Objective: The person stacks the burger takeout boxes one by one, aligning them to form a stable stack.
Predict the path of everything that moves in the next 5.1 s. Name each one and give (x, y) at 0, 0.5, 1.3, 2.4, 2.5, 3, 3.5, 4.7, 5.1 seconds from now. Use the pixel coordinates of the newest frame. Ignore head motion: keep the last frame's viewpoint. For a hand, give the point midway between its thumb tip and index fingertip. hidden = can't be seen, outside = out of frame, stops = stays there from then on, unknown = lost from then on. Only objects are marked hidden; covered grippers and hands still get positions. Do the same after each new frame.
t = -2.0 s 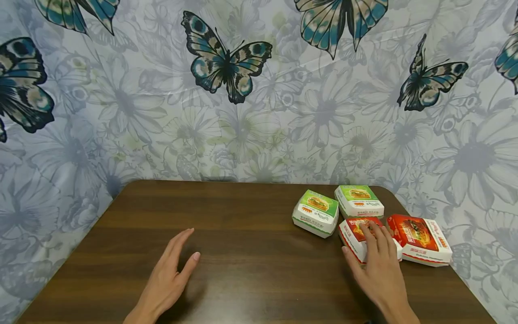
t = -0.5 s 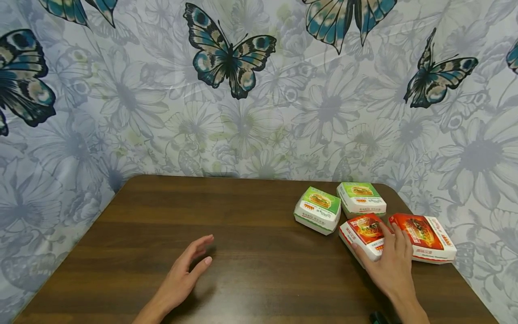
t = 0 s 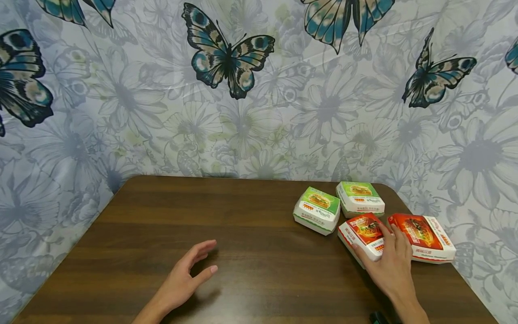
red burger box: (367, 238) (366, 239) (365, 237) (365, 234) (365, 234) (362, 234) (355, 235) (341, 241) (336, 243)
right hand: (369, 237) (368, 238) (369, 235) (370, 233) (370, 233) (365, 235) (359, 238) (345, 244) (341, 246)

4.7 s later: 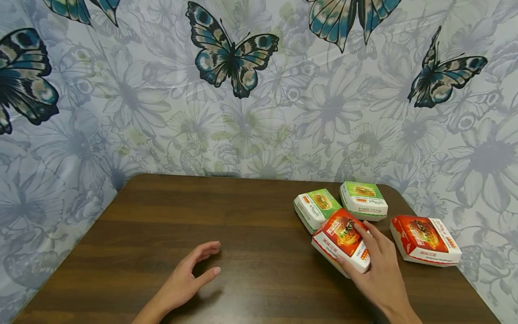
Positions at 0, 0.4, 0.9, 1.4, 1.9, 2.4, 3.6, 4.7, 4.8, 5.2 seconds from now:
red burger box: (343, 242) (339, 243) (331, 248) (324, 253) (320, 256) (317, 261) (311, 270) (304, 282) stops
left hand: (218, 258) (217, 257) (221, 259) (225, 262) (235, 267) (247, 269) (274, 271) (282, 277) stops
right hand: (347, 245) (344, 247) (334, 252) (327, 258) (322, 262) (319, 267) (310, 277) (304, 288) stops

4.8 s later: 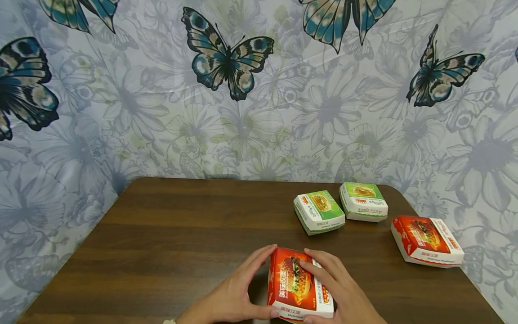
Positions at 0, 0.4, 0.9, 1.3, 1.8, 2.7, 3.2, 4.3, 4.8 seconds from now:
red burger box: (300, 284) (299, 285) (298, 285) (294, 283) (289, 282) (278, 278) (273, 276) stops
left hand: (279, 279) (277, 281) (276, 280) (272, 279) (266, 279) (256, 275) (252, 272) stops
right hand: (301, 291) (300, 292) (300, 292) (302, 290) (300, 284) (288, 280) (283, 277) unknown

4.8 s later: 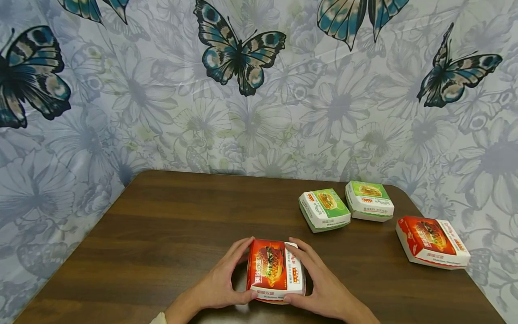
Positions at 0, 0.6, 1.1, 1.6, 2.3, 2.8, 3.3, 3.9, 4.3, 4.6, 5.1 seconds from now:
right hand: (284, 272) (283, 272) (285, 272) (297, 255) (325, 231) (336, 226) (340, 221) (336, 217) stops

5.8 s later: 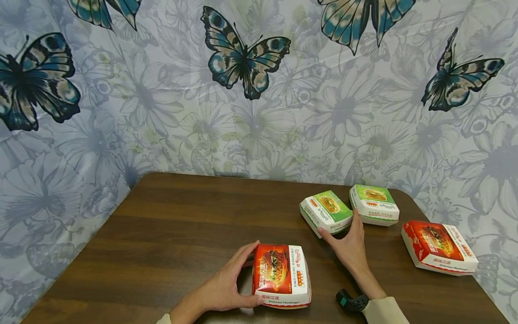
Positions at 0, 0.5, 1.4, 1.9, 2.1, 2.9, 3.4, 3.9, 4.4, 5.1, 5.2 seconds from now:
green burger box: (326, 213) (325, 213) (324, 211) (324, 209) (323, 208) (322, 205) (320, 205) (316, 204) (312, 205) (306, 210) (305, 211)
right hand: (341, 220) (340, 219) (340, 217) (339, 215) (338, 214) (339, 212) (337, 211) (335, 210) (332, 211) (327, 216) (327, 217)

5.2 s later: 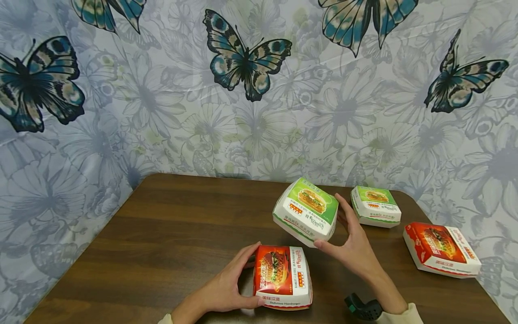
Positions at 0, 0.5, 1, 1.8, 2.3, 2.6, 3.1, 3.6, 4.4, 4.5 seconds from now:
green burger box: (306, 212) (301, 217) (296, 224) (291, 234) (288, 241) (286, 247) (285, 254) (284, 259) stops
right hand: (328, 218) (323, 224) (319, 229) (313, 237) (310, 243) (308, 247) (307, 252) (306, 257) stops

